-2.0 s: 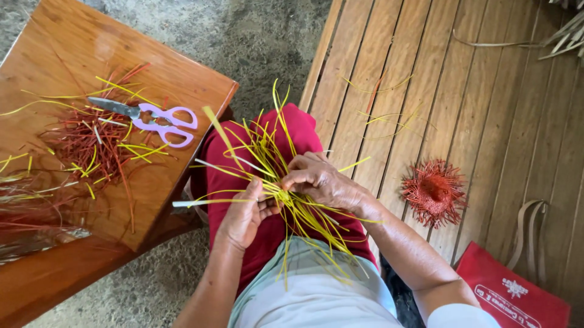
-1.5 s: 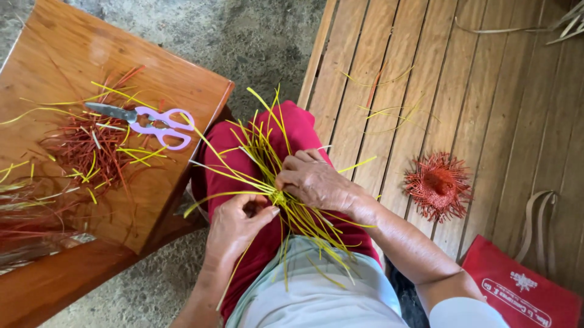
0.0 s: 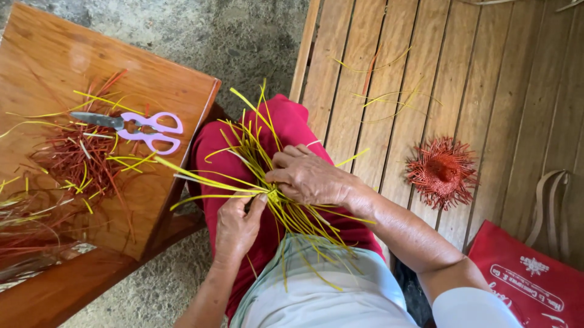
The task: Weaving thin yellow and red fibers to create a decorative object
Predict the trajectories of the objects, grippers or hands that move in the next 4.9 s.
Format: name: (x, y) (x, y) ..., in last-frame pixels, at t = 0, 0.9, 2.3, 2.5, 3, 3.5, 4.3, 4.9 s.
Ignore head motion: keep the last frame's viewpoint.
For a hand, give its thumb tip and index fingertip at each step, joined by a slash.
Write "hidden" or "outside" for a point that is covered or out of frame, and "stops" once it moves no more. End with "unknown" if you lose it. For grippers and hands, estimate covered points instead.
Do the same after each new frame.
yellow woven fiber piece: (276, 192) (274, 192) (270, 187) (270, 185) (267, 186) (265, 187) (269, 185) (275, 183)
right hand: (281, 183)/(276, 184) (275, 189)/(275, 187) (270, 189)/(276, 187) (271, 186)/(275, 188) (271, 191)/(268, 189) (271, 194)/(268, 192) (270, 192)/(269, 191) (268, 180)/(260, 172)

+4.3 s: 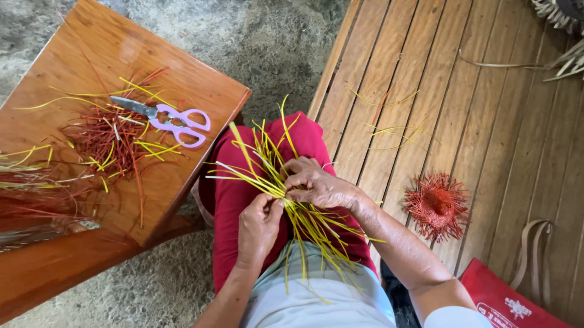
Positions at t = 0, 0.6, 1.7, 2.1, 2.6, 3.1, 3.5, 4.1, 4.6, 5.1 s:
yellow woven fiber piece: (284, 192) (291, 191) (298, 190) (299, 190) stops
left hand: (282, 204)/(279, 199) (282, 201)/(280, 198) (290, 203)/(290, 197) (288, 200)/(290, 196) (289, 203)/(290, 198) stops
right hand: (285, 199)/(283, 197) (290, 184)/(283, 177) (295, 217)/(292, 214) (306, 241)/(310, 240) (298, 210)/(297, 206) (302, 207)/(300, 207) (303, 211)/(303, 212) (301, 210)/(299, 206) (303, 209)/(301, 207) (307, 207)/(302, 202)

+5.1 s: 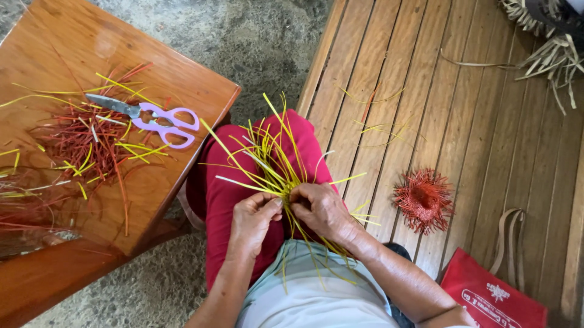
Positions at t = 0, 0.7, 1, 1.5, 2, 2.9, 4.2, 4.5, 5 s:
right hand: (295, 208)/(290, 202) (293, 219)/(292, 218) (289, 216)/(288, 214) (286, 211)/(286, 209) (292, 214)/(287, 213) (284, 216)/(284, 214) (310, 224)/(310, 223) (302, 236)/(291, 231) (290, 218)/(286, 215)

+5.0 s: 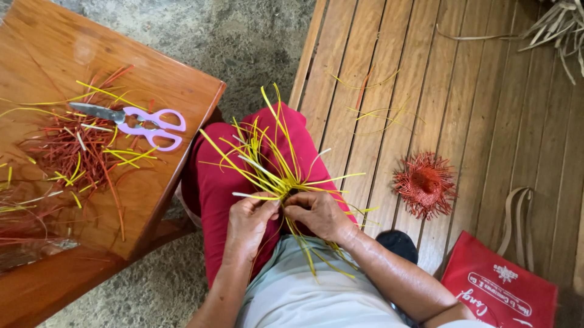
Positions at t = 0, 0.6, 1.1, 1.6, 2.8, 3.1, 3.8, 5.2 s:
right hand: (287, 213)/(283, 210) (286, 208)/(282, 206) (285, 214)/(282, 207) (290, 208)/(282, 207) (283, 219)/(281, 212) (286, 221)/(283, 215) (287, 211)/(285, 200) (297, 231)/(287, 221)

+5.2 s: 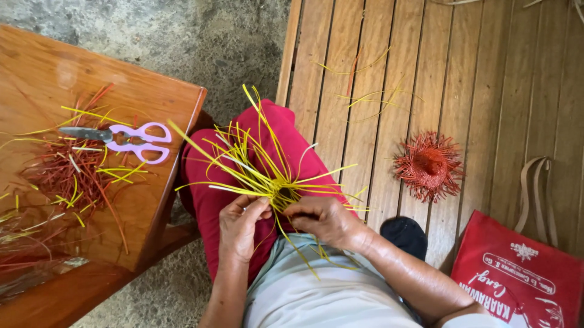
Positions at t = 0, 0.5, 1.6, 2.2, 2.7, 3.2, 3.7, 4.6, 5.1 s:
yellow woven fiber piece: (280, 191) (280, 190) (280, 190) (280, 189) (279, 190) (272, 188) (268, 189) (274, 191) (276, 191)
right hand: (295, 229)/(285, 220) (286, 214)/(279, 210) (277, 214)/(273, 210) (278, 212)/(281, 208) (281, 213)/(284, 209) (268, 204)/(262, 196) (263, 203)/(262, 199) (290, 216)/(277, 215) (275, 204)/(276, 200)

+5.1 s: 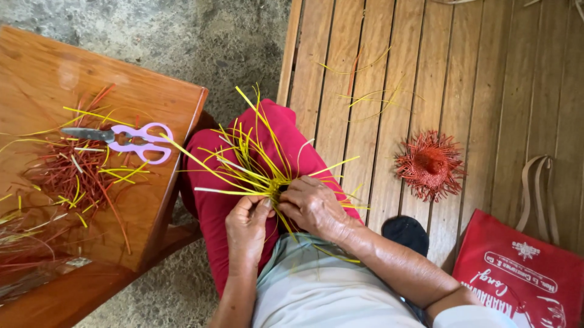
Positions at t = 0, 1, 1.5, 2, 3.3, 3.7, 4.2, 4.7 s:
right hand: (277, 204)/(279, 200) (279, 212)/(280, 204) (280, 208)/(281, 203) (287, 207)/(279, 202) (281, 199)/(275, 193) (271, 193)/(272, 195) stops

